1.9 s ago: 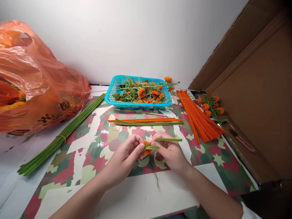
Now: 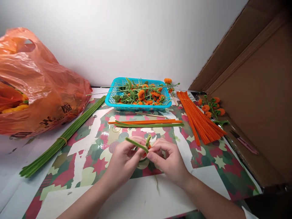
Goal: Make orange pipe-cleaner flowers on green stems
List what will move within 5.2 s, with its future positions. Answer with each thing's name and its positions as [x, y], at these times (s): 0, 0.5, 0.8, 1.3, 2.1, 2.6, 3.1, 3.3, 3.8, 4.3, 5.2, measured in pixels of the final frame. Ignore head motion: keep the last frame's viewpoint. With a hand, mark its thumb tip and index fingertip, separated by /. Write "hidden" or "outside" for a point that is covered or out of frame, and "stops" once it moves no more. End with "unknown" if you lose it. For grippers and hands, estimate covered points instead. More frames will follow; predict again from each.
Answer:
orange pipe-cleaner flower with short green stem: [147, 149] [147, 149] [147, 148] [145, 146] [144, 144] [146, 151] [145, 146] [148, 147] [148, 147] [147, 152] [148, 152]
left hand: [146, 147]/[147, 150] [145, 150]/[148, 152] [145, 146]/[148, 151] [142, 147]/[139, 155] [143, 142]/[139, 150] [142, 158]/[144, 165] [145, 141]/[146, 141] [149, 149]/[151, 142] [148, 146]/[145, 141] [147, 145]/[145, 148] [149, 146]/[146, 150]
right hand: [146, 153]/[149, 158] [146, 152]/[154, 159] [146, 153]/[150, 159] [148, 149]/[150, 156] [150, 148]/[145, 149] [144, 155]/[146, 154] [150, 146]/[147, 142] [151, 144]/[150, 145] [154, 141]/[152, 146] [149, 147]/[154, 158] [149, 150]/[154, 159]

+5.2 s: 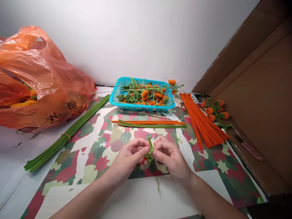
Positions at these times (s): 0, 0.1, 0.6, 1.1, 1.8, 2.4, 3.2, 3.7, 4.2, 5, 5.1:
orange pipe-cleaner flower with short green stem: [150, 152] [150, 153] [148, 153] [148, 148] [149, 145] [147, 153] [153, 148] [148, 154] stops
left hand: [152, 146]/[148, 150] [153, 146]/[149, 150] [151, 147]/[147, 148] [149, 145]/[147, 146] [150, 146]/[144, 145] [149, 149]/[148, 148] [151, 150]/[151, 147] [150, 150]/[149, 150] stops
right hand: [152, 150]/[156, 160] [153, 150]/[157, 160] [157, 151]/[149, 153] [157, 149]/[150, 150] [153, 145]/[159, 144] [159, 149]/[150, 152] [154, 143]/[155, 150] [156, 149]/[151, 152] [155, 152]/[153, 153] stops

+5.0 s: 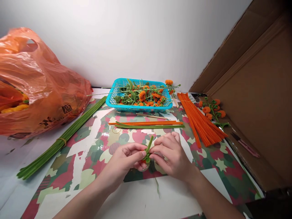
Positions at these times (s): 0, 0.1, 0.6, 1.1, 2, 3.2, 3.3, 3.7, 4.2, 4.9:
orange pipe-cleaner flower with short green stem: [147, 157] [147, 157] [147, 157] [147, 157] [150, 149] [148, 151] [148, 152] [149, 152] [148, 154] [151, 168]
left hand: [149, 151]/[148, 151] [149, 151]/[148, 152] [150, 152]/[147, 153] [149, 151]/[147, 152] [149, 149]/[150, 147] [147, 145]/[142, 152] [148, 146]/[144, 151] [151, 149]/[150, 150] [152, 153]/[150, 153] [152, 164]/[149, 166]
right hand: [152, 153]/[151, 154] [153, 153]/[151, 154] [153, 152]/[152, 155] [156, 151]/[151, 156] [155, 144]/[154, 148] [153, 156]/[149, 141] [152, 159]/[145, 143] [150, 153]/[153, 152] [155, 152]/[152, 155] [156, 160]/[158, 163]

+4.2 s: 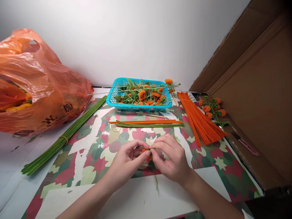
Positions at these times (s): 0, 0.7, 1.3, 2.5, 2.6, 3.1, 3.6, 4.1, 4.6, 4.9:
orange pipe-cleaner flower with short green stem: [147, 152] [150, 166] [146, 161] [146, 165] [146, 162] [147, 165] [143, 156] [143, 155] [142, 158] [145, 147]
left hand: [151, 150]/[149, 151] [152, 162]/[148, 164] [148, 153]/[144, 157] [148, 163]/[144, 168] [147, 162]/[145, 168] [145, 166]/[143, 174] [145, 154]/[145, 160] [144, 155]/[145, 160] [147, 150]/[146, 155] [146, 150]/[146, 144]
right hand: [154, 150]/[151, 152] [155, 157]/[157, 161] [157, 154]/[158, 161] [153, 155]/[151, 161] [152, 154]/[153, 162] [151, 162]/[153, 168] [152, 152]/[151, 158] [153, 146]/[151, 151] [155, 151]/[151, 154] [157, 148]/[153, 145]

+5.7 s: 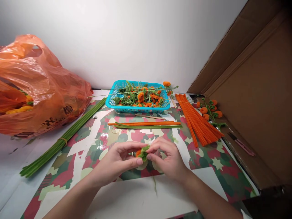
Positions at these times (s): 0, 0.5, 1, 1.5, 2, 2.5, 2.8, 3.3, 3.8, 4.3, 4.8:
orange pipe-cleaner flower with short green stem: [143, 153] [145, 157] [146, 154] [143, 152] [144, 150] [147, 151] [149, 151] [145, 147] [146, 149] [147, 151] [145, 152]
left hand: [142, 160]/[147, 148] [141, 158]/[146, 152] [143, 156]/[148, 148] [142, 150]/[143, 150] [143, 147]/[142, 149] [144, 150]/[150, 146] [145, 150]/[151, 145] [144, 145]/[145, 141] [145, 150]/[146, 145] [144, 153]/[148, 152] [144, 152]/[145, 153]
right hand: [148, 153]/[148, 156] [149, 152]/[149, 156] [150, 148]/[150, 151] [148, 151]/[147, 154] [151, 148]/[150, 151] [149, 150]/[154, 160] [150, 149]/[157, 159] [151, 149]/[152, 148] [149, 147]/[149, 149] [151, 147]/[150, 151] [150, 149]/[149, 153]

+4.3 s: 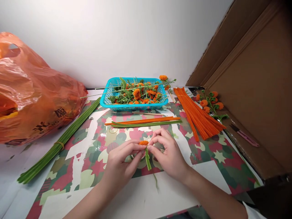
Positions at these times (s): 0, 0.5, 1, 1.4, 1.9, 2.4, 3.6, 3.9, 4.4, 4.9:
left hand: [142, 151]/[147, 151] [143, 150]/[144, 152] [142, 143]/[144, 140] [147, 152]/[147, 143] [147, 152]/[149, 148] [147, 151]/[149, 145] [143, 150]/[148, 149] [144, 149]/[148, 147] [144, 150]/[145, 149] [143, 144]/[143, 149]
right hand: [150, 145]/[149, 149] [148, 147]/[148, 151] [148, 147]/[148, 147] [150, 144]/[148, 149] [148, 146]/[147, 151] [148, 146]/[148, 150] [151, 147]/[153, 156] [151, 146]/[153, 155] [149, 147]/[147, 152] [150, 145]/[149, 152]

